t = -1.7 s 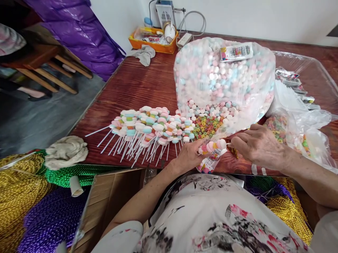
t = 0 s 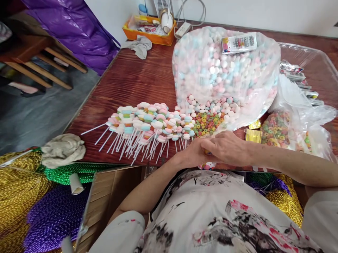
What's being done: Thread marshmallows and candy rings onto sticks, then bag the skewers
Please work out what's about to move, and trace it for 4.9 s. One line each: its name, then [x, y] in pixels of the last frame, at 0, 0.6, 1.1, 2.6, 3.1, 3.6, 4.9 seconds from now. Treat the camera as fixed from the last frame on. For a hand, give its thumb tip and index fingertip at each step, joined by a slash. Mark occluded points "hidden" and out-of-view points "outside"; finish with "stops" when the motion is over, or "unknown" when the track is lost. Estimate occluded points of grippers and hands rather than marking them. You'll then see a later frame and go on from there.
pink and white marshmallow skewer: hidden [215, 151] [218, 148] hidden [202, 154] [192, 161] [213, 151]
clear printed candy wrapper: hidden [214, 151] [216, 148] hidden hidden [191, 163] [212, 153]
left hand: [221, 160]/[219, 153] [225, 164]/[220, 156] [213, 153]/[214, 158] [212, 169]/[204, 175] [209, 155]/[207, 162] [202, 151]/[200, 153] [218, 151]/[219, 154]
right hand: [211, 149]/[208, 148] [220, 146]/[216, 146] [225, 139]/[219, 142] [211, 162]/[212, 164] [232, 136]/[230, 140] [230, 134]/[229, 137] [222, 146]/[222, 147]

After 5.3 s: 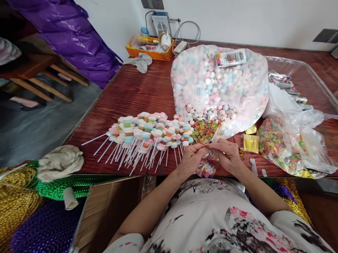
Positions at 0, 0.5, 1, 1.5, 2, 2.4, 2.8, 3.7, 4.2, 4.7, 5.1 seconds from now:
pink and white marshmallow skewer: [206, 151] [206, 149] [206, 158] [203, 174] [212, 150] [198, 142] [140, 200] hidden hidden hidden hidden
clear printed candy wrapper: [205, 154] [205, 151] [205, 160] [202, 174] [212, 150] [198, 141] [142, 197] hidden hidden hidden hidden
gold twist tie: [210, 147] [209, 145] [211, 157] [205, 156] [199, 156] [193, 156] [143, 207] hidden hidden hidden hidden
stack of printed candy wrappers: [207, 167] [207, 167] [207, 167] [207, 167] [207, 167] [207, 167] [207, 167] [216, 154] [216, 154] [218, 152] [214, 154]
left hand: [210, 148]/[212, 152] [206, 147]/[206, 155] [209, 158]/[203, 166] [205, 183]/[204, 183] [215, 171]/[217, 166] [199, 153]/[201, 134] [141, 201]/[148, 190] [215, 162]/[211, 163] [212, 154]/[214, 155] [215, 157]/[212, 157] [204, 161]/[205, 156]
right hand: [213, 149]/[205, 149] [209, 152]/[208, 142] [210, 158]/[210, 161] [211, 181]/[206, 180] unknown

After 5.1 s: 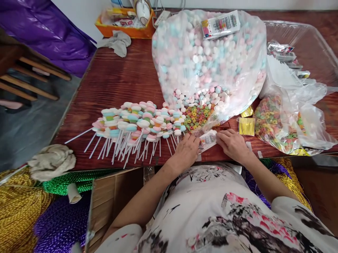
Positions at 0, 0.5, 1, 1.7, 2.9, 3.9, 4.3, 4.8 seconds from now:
stack of printed candy wrappers: [206, 141] [203, 143] [200, 146] [197, 148] [215, 139] [212, 136] [211, 134] [207, 135]
left hand: [197, 150]/[197, 144] [204, 156]/[202, 146] [199, 155]/[199, 158] [199, 158]/[201, 160] [206, 138]/[214, 127] [203, 142]/[208, 134] [212, 141]/[212, 142] [203, 143]/[206, 142]
right hand: [217, 141]/[215, 138] [211, 143]/[208, 134] [210, 149]/[206, 138] [212, 150]/[207, 150] [226, 146]/[225, 135] [224, 134]/[221, 125] [232, 137]/[229, 137] [218, 135]/[216, 136]

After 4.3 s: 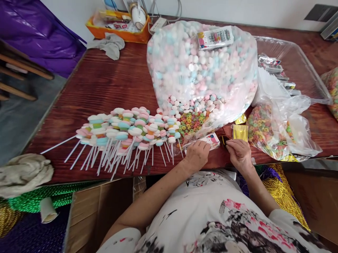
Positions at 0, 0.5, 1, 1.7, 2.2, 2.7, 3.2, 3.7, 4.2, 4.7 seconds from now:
stack of printed candy wrappers: [208, 143] [204, 144] [199, 148] stops
blue, green and white marshmallow skewer: hidden hidden hidden [173, 138] [178, 159] [194, 143] [203, 146] [202, 157] [203, 156] [203, 141]
clear printed candy wrapper: hidden hidden [192, 148] [163, 179] [174, 170] [177, 168] [182, 165] [183, 166] [185, 164] [189, 160]
left hand: [208, 149]/[208, 150] [199, 151]/[202, 150] [191, 148]/[191, 149] [158, 174]/[161, 171] [171, 160]/[175, 161] [178, 158]/[182, 158] [181, 154]/[184, 157] [185, 160]/[187, 161] [185, 160]/[188, 161] [188, 157]/[192, 145]
right hand: [228, 146]/[225, 145] [214, 144]/[212, 144] [245, 135]/[241, 135] [172, 151]/[173, 154] [203, 142]/[204, 142] [217, 139]/[217, 140] [230, 155]/[229, 153] [230, 156]/[226, 157] [231, 155]/[228, 157] [216, 133]/[218, 133]

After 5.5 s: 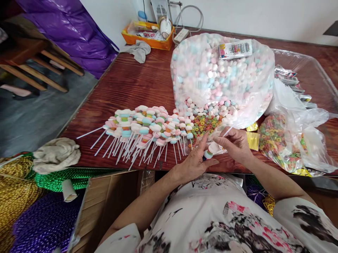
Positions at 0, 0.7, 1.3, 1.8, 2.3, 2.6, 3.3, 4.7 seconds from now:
blue, green and white marshmallow skewer: [213, 148] [217, 154] [222, 158] [213, 145] [211, 150] [209, 144] [209, 153] [211, 151]
clear printed candy wrapper: [206, 156] [207, 163] [213, 165] [205, 151] [209, 158] [205, 150] hidden [204, 155]
left hand: [219, 162]/[211, 131] [219, 173]/[214, 164] [227, 184]/[224, 169] [221, 160]/[213, 150] [225, 174]/[215, 160] [210, 151]/[209, 138] unknown
right hand: [216, 138]/[221, 143] [229, 141]/[231, 143] [236, 147]/[235, 148] [226, 130]/[229, 136] [215, 131]/[219, 136] [218, 131]/[222, 138] [217, 140]/[221, 145] [225, 136]/[228, 143]

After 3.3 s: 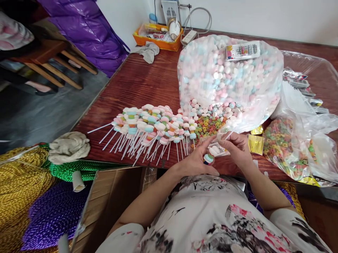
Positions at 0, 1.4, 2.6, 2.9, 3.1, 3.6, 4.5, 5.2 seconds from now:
blue, green and white marshmallow skewer: [211, 155] [213, 152] [204, 161] [206, 159] [208, 154] [207, 162] [207, 160] [205, 161]
clear printed candy wrapper: hidden [206, 156] [203, 163] [204, 162] [204, 157] [203, 165] stops
right hand: [219, 142]/[223, 147] [228, 138]/[230, 145] [208, 154]/[213, 158] [214, 148]/[217, 153] [216, 145]/[222, 152] [224, 155]/[221, 156] [215, 148]/[222, 157] [212, 148]/[219, 157]

